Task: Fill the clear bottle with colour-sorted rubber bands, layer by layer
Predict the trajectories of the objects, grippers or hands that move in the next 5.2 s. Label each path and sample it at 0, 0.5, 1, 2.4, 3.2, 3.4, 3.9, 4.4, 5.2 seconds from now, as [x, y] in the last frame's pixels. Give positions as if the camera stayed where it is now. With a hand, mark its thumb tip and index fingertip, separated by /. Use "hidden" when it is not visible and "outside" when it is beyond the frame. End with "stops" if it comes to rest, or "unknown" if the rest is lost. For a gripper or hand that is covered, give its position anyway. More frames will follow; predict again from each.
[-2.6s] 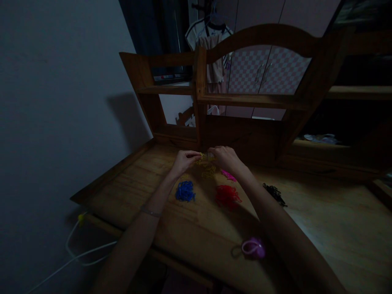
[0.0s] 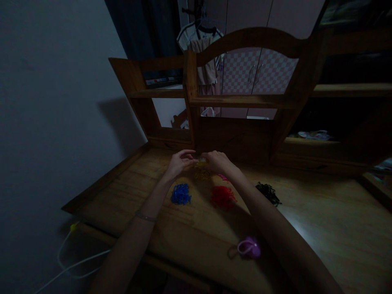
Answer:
clear bottle with yellow base: [202, 159] [202, 159] [201, 160] [213, 148] [211, 149] [210, 150] [211, 152] [207, 157] [204, 159]
left hand: [198, 162]/[195, 153] [198, 160]/[195, 153] [193, 156]/[193, 154] [179, 180]/[178, 178] [200, 177]/[203, 173] [200, 177]/[203, 174] [200, 173]/[202, 172] [195, 161]/[195, 159] [196, 159]/[196, 158]
right hand: [204, 165]/[203, 159] [205, 165]/[203, 159] [202, 167]/[201, 160] [212, 156]/[213, 148] [210, 157]/[211, 148] [210, 158]/[211, 150] [212, 160]/[212, 151] [208, 163]/[205, 155] [206, 166]/[202, 159]

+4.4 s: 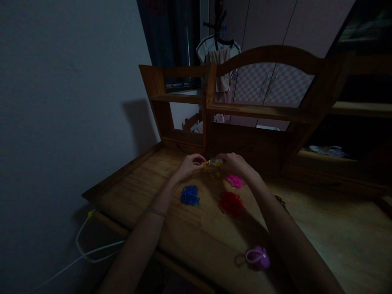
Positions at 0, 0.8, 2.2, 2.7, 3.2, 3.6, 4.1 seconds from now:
clear bottle with yellow base: [217, 162] [214, 163] [228, 153] [227, 153] [227, 156] [219, 162] [216, 163]
yellow rubber bands: [209, 165] [210, 165] [213, 174] [217, 178] [211, 166] [206, 156] [208, 161]
left hand: [206, 165]/[206, 163] [207, 163]/[208, 162] [207, 175]/[218, 170] [213, 181]/[224, 179] unknown
right hand: [219, 168]/[216, 160] [216, 171]/[213, 163] [221, 156]/[228, 155] [221, 157]/[227, 155] [221, 159]/[227, 158] [220, 167]/[223, 163] [218, 167]/[219, 163]

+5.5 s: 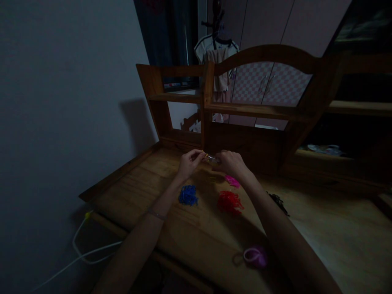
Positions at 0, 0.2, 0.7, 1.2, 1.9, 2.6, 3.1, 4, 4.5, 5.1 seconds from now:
clear bottle with yellow base: [215, 160] [215, 160] [213, 159] [215, 155] [214, 159] [225, 153] [227, 151] [221, 156] [213, 163] [215, 161]
right hand: [215, 168]/[218, 161] [214, 168]/[217, 162] [213, 169]/[217, 161] [214, 163]/[219, 158] [213, 167]/[217, 160] [222, 161]/[228, 155] [223, 159]/[229, 153] [220, 164]/[225, 158] [216, 168]/[217, 163] [214, 170]/[217, 162]

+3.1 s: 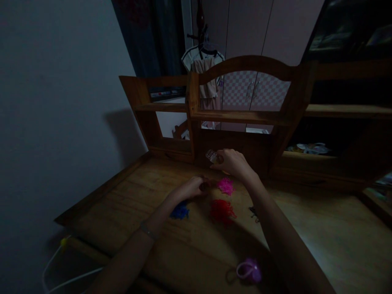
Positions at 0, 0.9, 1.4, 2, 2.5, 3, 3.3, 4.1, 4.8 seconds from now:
clear bottle with yellow base: [216, 158] [211, 163] [203, 171] [205, 169] [216, 162] stops
left hand: [208, 193]/[211, 189] [194, 168]/[193, 167] [197, 171]/[198, 170] [196, 165]/[197, 163] [199, 193]/[205, 186] [201, 192]/[204, 192] [198, 189]/[202, 190] [197, 187]/[201, 184] [199, 183]/[202, 182]
right hand: [212, 167]/[219, 160] [210, 172]/[215, 165] [206, 176]/[208, 171] [204, 178]/[208, 170] [214, 170]/[219, 162] stops

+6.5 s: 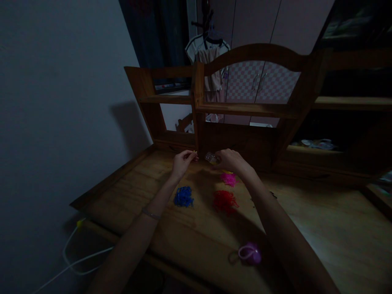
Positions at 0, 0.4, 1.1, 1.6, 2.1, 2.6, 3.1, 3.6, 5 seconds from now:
yellow rubber bands: [196, 153] [197, 153] [203, 159] [203, 158] [203, 158] hidden hidden hidden hidden
left hand: [196, 153]/[197, 155] [196, 153]/[198, 152] [202, 158]/[202, 158] [202, 157]/[202, 156] [202, 158]/[203, 157] [203, 159]/[202, 156] [201, 156]/[203, 153] [202, 158]/[201, 154] [204, 159]/[203, 156]

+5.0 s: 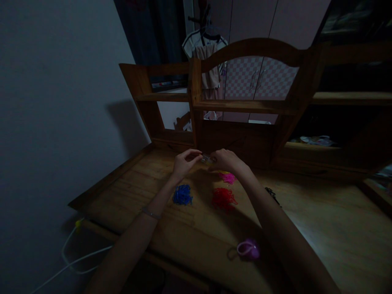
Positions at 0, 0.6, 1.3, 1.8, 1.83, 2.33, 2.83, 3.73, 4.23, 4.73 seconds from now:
clear bottle with yellow base: [209, 158] [209, 160] [209, 159] [209, 155] [208, 151] [218, 145] [215, 146] [244, 162] [272, 179] [281, 184]
left hand: [202, 157]/[202, 154] [201, 157]/[203, 154] [203, 158]/[203, 155] [193, 150]/[197, 150] [190, 149]/[195, 149] [187, 148]/[192, 149] [190, 149]/[194, 150] [196, 164]/[203, 162] unknown
right hand: [210, 171]/[213, 163] [211, 170]/[213, 163] [210, 171]/[213, 163] [207, 164]/[213, 159] [206, 160]/[212, 157] [212, 140]/[213, 142] [211, 138]/[212, 144] [239, 160]/[244, 159] [266, 183]/[270, 167] [278, 186]/[279, 171]

